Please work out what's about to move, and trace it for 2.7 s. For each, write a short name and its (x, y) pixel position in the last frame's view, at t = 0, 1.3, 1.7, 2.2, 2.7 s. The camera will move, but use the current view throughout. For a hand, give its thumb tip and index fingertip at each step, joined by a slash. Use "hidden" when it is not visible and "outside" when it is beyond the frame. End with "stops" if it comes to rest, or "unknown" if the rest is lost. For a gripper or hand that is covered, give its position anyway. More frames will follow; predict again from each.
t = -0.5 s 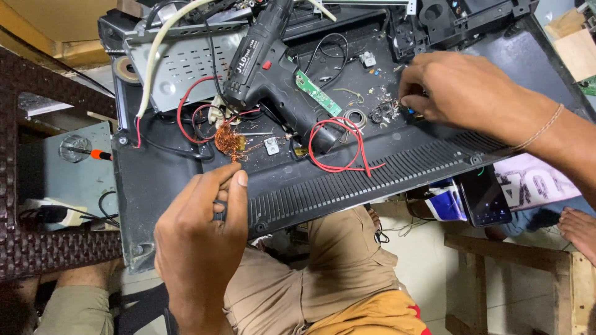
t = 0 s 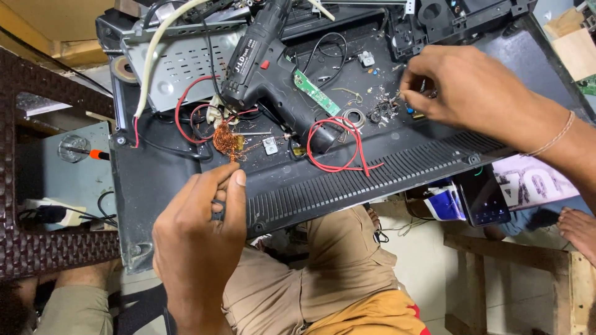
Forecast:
small beige scrap: (401, 95) (342, 195) stops
right hand: (406, 95)/(413, 93) (399, 110)/(394, 97) (402, 109)/(407, 106) (406, 112)/(403, 109) (396, 97)/(400, 95)

